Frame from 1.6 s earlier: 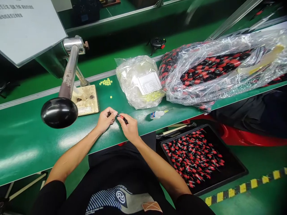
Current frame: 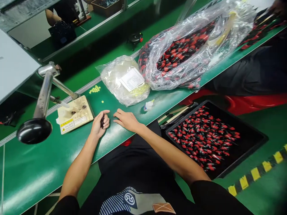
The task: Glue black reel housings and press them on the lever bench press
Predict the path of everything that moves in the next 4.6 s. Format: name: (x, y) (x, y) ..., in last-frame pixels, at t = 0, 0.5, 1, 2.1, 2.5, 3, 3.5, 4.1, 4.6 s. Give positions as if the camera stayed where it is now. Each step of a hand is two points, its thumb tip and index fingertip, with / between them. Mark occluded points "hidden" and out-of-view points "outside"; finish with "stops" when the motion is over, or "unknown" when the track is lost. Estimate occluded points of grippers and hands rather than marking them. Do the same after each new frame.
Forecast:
red and black reel part: (154, 125) (118, 122) (112, 121) hidden hidden hidden hidden hidden hidden
red and black reel part: hidden hidden hidden hidden (166, 122) (115, 121) (116, 124) hidden hidden
left hand: (105, 111)/(109, 112) (105, 112)/(109, 114) (109, 115)/(111, 117) (109, 113)/(109, 113) (109, 113)/(110, 112) (112, 116)/(112, 117) (116, 121)/(117, 123) (109, 111)/(109, 114) (108, 113)/(109, 115)
right hand: (114, 121)/(114, 118) (114, 124)/(117, 122) (110, 122)/(111, 123) (210, 124)/(197, 127) (160, 122)/(159, 120) (112, 122)/(115, 124) (115, 124)/(120, 132) (225, 117)/(211, 123) (160, 63)/(165, 53)

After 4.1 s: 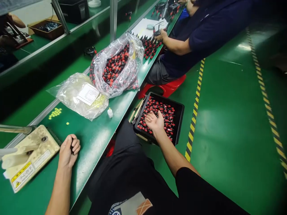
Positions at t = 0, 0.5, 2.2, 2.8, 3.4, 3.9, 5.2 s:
handful of red and black reel parts: hidden hidden hidden hidden (115, 57) (78, 140) (135, 135)
left hand: (74, 135)/(76, 137) (73, 137)/(77, 138) (72, 138)/(77, 139) (72, 138)/(78, 139) (72, 138)/(78, 138) (66, 139)/(72, 139) (76, 140)/(73, 135)
right hand: (157, 106)/(152, 112) (106, 78)/(107, 70) (107, 66)/(108, 64) unknown

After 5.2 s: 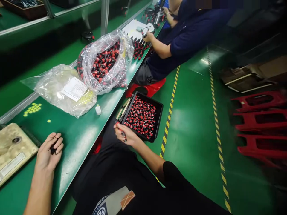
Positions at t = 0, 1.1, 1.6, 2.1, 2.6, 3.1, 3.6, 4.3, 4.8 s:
handful of red and black reel parts: (121, 131) (66, 126) (66, 130) (62, 140) (62, 146) (125, 124) (125, 130) (60, 141) (65, 146)
left hand: (59, 139)/(55, 135) (53, 137)/(60, 137) (50, 137)/(57, 138) (45, 139)/(53, 138) (53, 142)/(63, 140) (60, 138)/(58, 135) (52, 135)/(57, 139) (48, 136)/(63, 134) (57, 142)/(68, 141)
right hand: (116, 124)/(116, 127) (61, 129)/(60, 127) (64, 134)/(65, 131) (54, 145)/(62, 143) (54, 143)/(62, 149) (125, 114)/(122, 120) (121, 118)/(120, 117) (60, 145)/(65, 140) (60, 144)/(70, 150)

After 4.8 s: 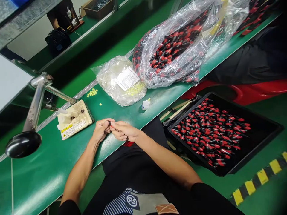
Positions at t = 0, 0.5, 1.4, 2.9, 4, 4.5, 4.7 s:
handful of small black caps: (102, 125) (102, 124) (102, 126) (103, 128) (103, 120) (106, 113) (106, 114)
handful of red and black reel parts: (112, 127) (173, 128) (121, 113) (183, 128) hidden hidden hidden
red and black reel part: hidden hidden hidden hidden (157, 53) (117, 107) (115, 109)
left hand: (108, 121)/(114, 123) (107, 118)/(106, 114) (105, 116)/(108, 119) (108, 119)/(107, 114) (104, 112)/(105, 112) (108, 104)/(112, 104) (107, 105)/(112, 107)
right hand: (110, 123)/(114, 131) (176, 118)/(168, 127) (122, 120)/(116, 116) (184, 122)/(178, 127) (159, 54)/(162, 49) (118, 110)/(118, 109) (113, 112)/(114, 112)

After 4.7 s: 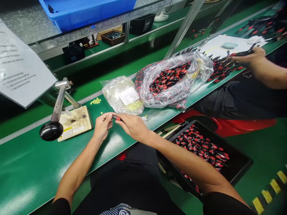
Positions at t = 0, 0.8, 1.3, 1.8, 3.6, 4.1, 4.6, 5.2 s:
handful of small black caps: (108, 121) (107, 122) (106, 123) (107, 123) (106, 115) (108, 117) hidden hidden
red and black reel part: hidden hidden hidden hidden hidden (163, 76) (124, 117) (125, 123)
left hand: (112, 113)/(115, 116) (110, 114)/(110, 117) (109, 115)/(110, 116) (109, 115)/(110, 115) (106, 110)/(108, 111) (111, 110)/(112, 111) (119, 115)/(120, 115) (121, 118)/(123, 119)
right hand: (115, 121)/(115, 120) (195, 150)/(195, 148) (158, 93)/(157, 92) (150, 91)/(149, 88) (162, 89)/(161, 89) (157, 81)/(159, 81) (123, 119)/(126, 116) (119, 126)/(121, 128)

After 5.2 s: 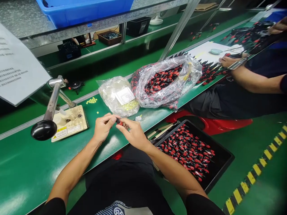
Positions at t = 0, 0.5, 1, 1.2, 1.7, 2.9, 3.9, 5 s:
red and black reel part: (121, 122) (129, 132) hidden hidden hidden hidden hidden hidden
red and black reel part: hidden hidden hidden hidden (152, 79) (151, 135) hidden hidden
left hand: (117, 117)/(119, 118) (123, 124)/(124, 125) (102, 109)/(104, 110) (105, 109)/(106, 109) (108, 109)/(108, 110) (105, 114)/(103, 113) (110, 112)/(108, 110) (114, 121)/(117, 123)
right hand: (115, 125)/(117, 127) (127, 139)/(134, 143) (177, 133)/(179, 134) (165, 98)/(160, 99) (151, 84)/(151, 80) (150, 137)/(151, 139) (153, 88)/(154, 86) (115, 125)/(113, 128)

